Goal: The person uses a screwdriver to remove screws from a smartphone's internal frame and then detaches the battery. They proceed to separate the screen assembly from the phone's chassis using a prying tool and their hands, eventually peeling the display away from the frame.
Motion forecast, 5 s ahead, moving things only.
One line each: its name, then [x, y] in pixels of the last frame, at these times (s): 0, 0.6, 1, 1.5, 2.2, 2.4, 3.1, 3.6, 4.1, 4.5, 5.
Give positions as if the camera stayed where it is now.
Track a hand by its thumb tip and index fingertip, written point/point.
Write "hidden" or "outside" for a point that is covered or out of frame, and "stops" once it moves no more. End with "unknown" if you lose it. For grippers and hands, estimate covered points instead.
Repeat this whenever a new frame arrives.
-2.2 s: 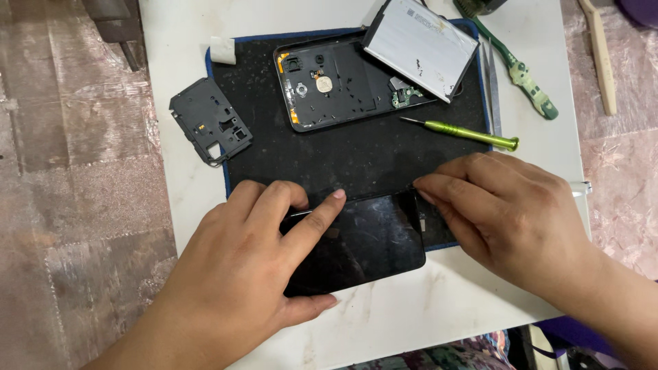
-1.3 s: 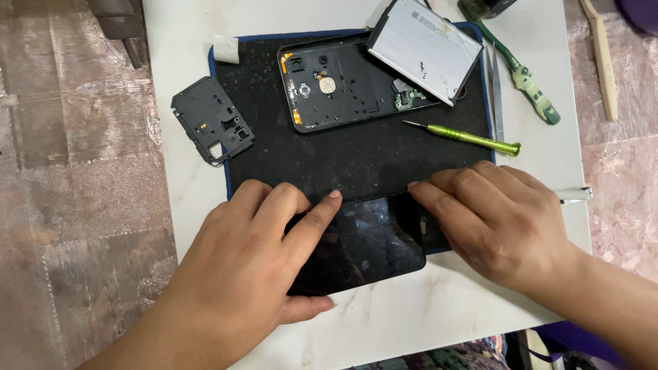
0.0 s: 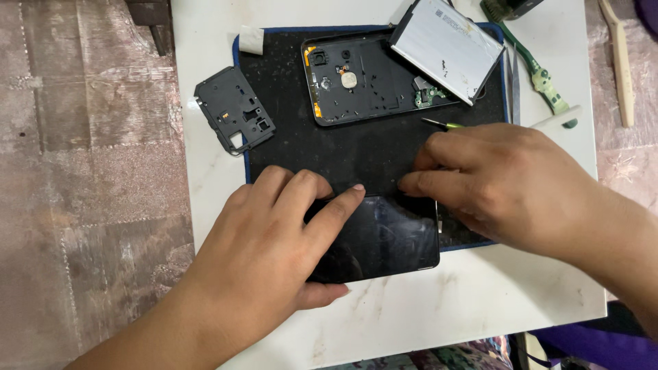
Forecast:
black phone display panel: [362, 238] [366, 238] [368, 237] [370, 235] [366, 236] [368, 239] [364, 233] [360, 235] [371, 236] [374, 236] [381, 238]
black and silver phone chassis frame: [362, 236] [366, 236] [368, 234] [370, 233] [366, 234] [368, 237] [364, 231] [360, 233] [371, 234] [374, 233] [381, 236]
white-handled craft knife: [550, 123] [538, 117] [563, 131] [532, 170] [511, 162] [511, 164] [504, 175] [478, 172] hidden hidden hidden
left hand: [341, 296]/[356, 192] [344, 297]/[370, 202] [343, 292]/[369, 195] [353, 294]/[368, 171] [362, 293]/[357, 149] [339, 291]/[335, 156] [324, 288]/[327, 189] [329, 285]/[340, 159] [340, 284]/[343, 151] [338, 287]/[339, 182] [338, 286]/[341, 186]
right hand: [449, 201]/[413, 180] [434, 193]/[419, 190] [434, 202]/[420, 186] [427, 209]/[397, 185] [398, 208]/[369, 185] [398, 207]/[377, 190] [408, 212]/[370, 187] [383, 216]/[347, 184] [359, 190]/[363, 175] [362, 191]/[366, 184] [369, 198]/[370, 189]

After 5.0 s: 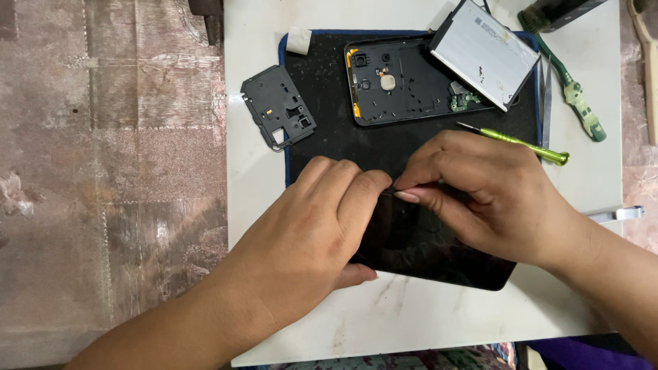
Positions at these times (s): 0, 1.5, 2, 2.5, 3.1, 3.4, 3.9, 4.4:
black phone display panel: [422, 238] [411, 237] [407, 238] [407, 238] [412, 241] [410, 242] [433, 248] [434, 256]
black and silver phone chassis frame: [422, 236] [411, 235] [407, 236] [407, 236] [412, 239] [410, 240] [433, 246] [434, 253]
white-handled craft knife: hidden [538, 173] [531, 185] [529, 185] [528, 182] [527, 185] hidden hidden
left hand: [372, 284]/[384, 184] [378, 285]/[375, 192] [380, 280]/[377, 188] [379, 279]/[378, 193] [384, 272]/[403, 143] [383, 271]/[402, 147] [386, 279]/[418, 150] [389, 299]/[404, 174]
right hand: [409, 199]/[410, 189] [416, 209]/[406, 192] [418, 210]/[405, 192] [424, 208]/[402, 191] [428, 205]/[401, 185] [422, 206]/[390, 183] [409, 219]/[414, 195] [412, 228]/[419, 200]

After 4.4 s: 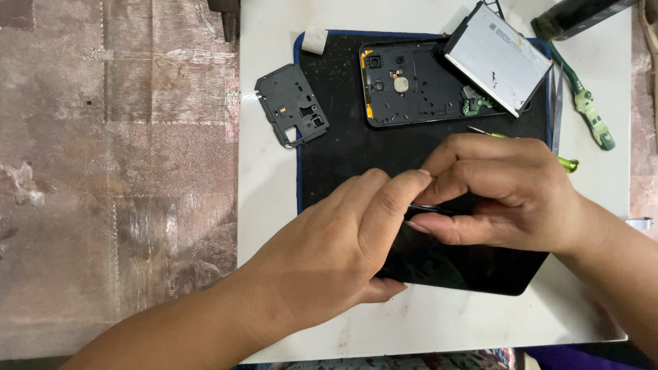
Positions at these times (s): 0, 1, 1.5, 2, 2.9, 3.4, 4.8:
black phone display panel: [447, 257] [448, 261] [446, 246] [455, 251] [459, 251] [459, 256] [457, 306]
black and silver phone chassis frame: [447, 254] [449, 258] [446, 242] [455, 248] [460, 248] [455, 256] [419, 295]
white-handled craft knife: hidden [533, 140] hidden hidden [622, 164] stops
left hand: [399, 299]/[420, 174] [396, 294]/[396, 216] [397, 296]/[399, 192] [400, 295]/[401, 196] [407, 292]/[408, 198] [416, 321]/[409, 196] outside/[442, 205]
right hand: [424, 229]/[432, 201] [412, 227]/[422, 200] [515, 61]/[507, 34] outside [497, 220]/[516, 169] [428, 297]/[445, 191] outside/[454, 215]

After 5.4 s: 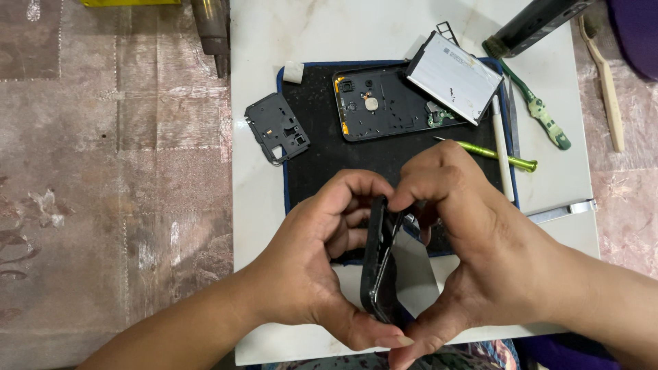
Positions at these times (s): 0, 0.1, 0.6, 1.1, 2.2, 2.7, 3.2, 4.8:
black phone display panel: [407, 272] [409, 272] [401, 252] [402, 258] [414, 261] [437, 256] [455, 255] [541, 305]
black and silver phone chassis frame: [374, 263] [375, 263] [364, 239] [369, 243] [371, 250] [377, 245] [379, 242] [377, 224]
left hand: [396, 347]/[395, 199] [399, 347]/[396, 199] [391, 306]/[386, 173] [373, 268]/[392, 156] [378, 281]/[391, 162] [376, 278]/[386, 152] [367, 269]/[380, 147] [369, 242]/[353, 123]
right hand: [408, 367]/[397, 194] [409, 367]/[400, 200] [408, 328]/[401, 174] [402, 219]/[396, 174] [419, 219]/[417, 176] [453, 203]/[451, 166] [495, 192]/[492, 168] [599, 267]/[599, 218]

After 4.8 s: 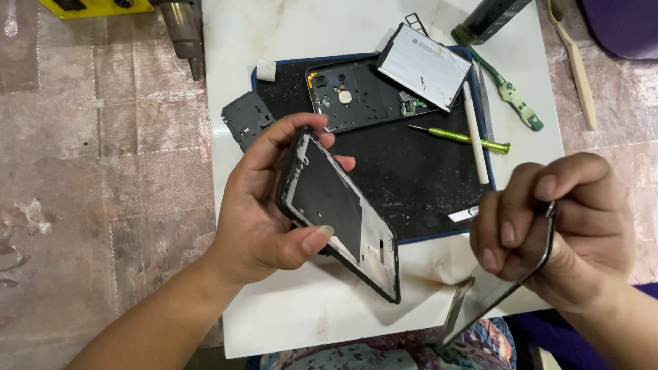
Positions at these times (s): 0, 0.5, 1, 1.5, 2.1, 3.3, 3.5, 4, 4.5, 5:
black phone display panel: [499, 280] [575, 152] [617, 81] [570, 88] [548, 93] stops
black and silver phone chassis frame: [341, 214] [329, 198] [327, 196] [322, 216] [324, 231] [380, 228] stops
silver utility knife: [469, 214] [469, 214] [469, 214] [469, 214] [469, 214] [469, 214] [499, 204] [480, 181] [454, 151] [451, 149]
left hand: [330, 229]/[316, 120] [311, 204]/[294, 109] [302, 198]/[298, 100] [282, 198]/[309, 102] [289, 215]/[322, 119] [379, 330]/[368, 226] [373, 338]/[370, 226] [373, 333]/[371, 223] [369, 329]/[367, 224] [364, 328]/[368, 220]

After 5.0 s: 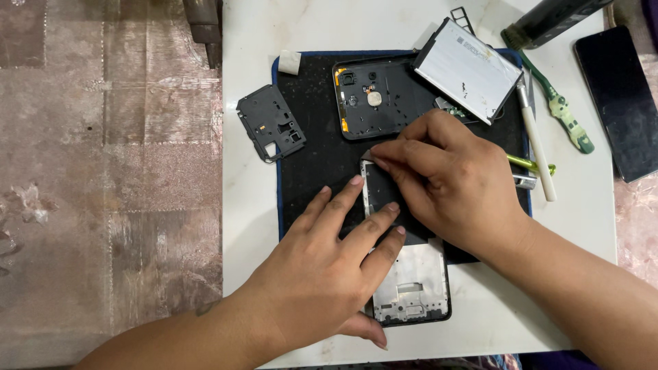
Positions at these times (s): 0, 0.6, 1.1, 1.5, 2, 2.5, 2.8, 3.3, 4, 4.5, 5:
silver utility knife: [519, 181] [521, 178] [525, 177] [530, 176] [529, 181] [529, 181] [531, 183] stops
left hand: [380, 349]/[393, 233] [385, 343]/[395, 233] [386, 346]/[397, 232] [386, 347]/[395, 235] [386, 344]/[395, 234] [387, 342]/[396, 231] [387, 342]/[396, 231] [387, 340]/[397, 231] [387, 339]/[397, 231] [386, 339]/[396, 230] [392, 340]/[396, 230]
right hand: [384, 162]/[380, 149] [388, 169]/[378, 154] [387, 171]/[378, 156] [391, 175]/[377, 158] [392, 180]/[376, 158] stops

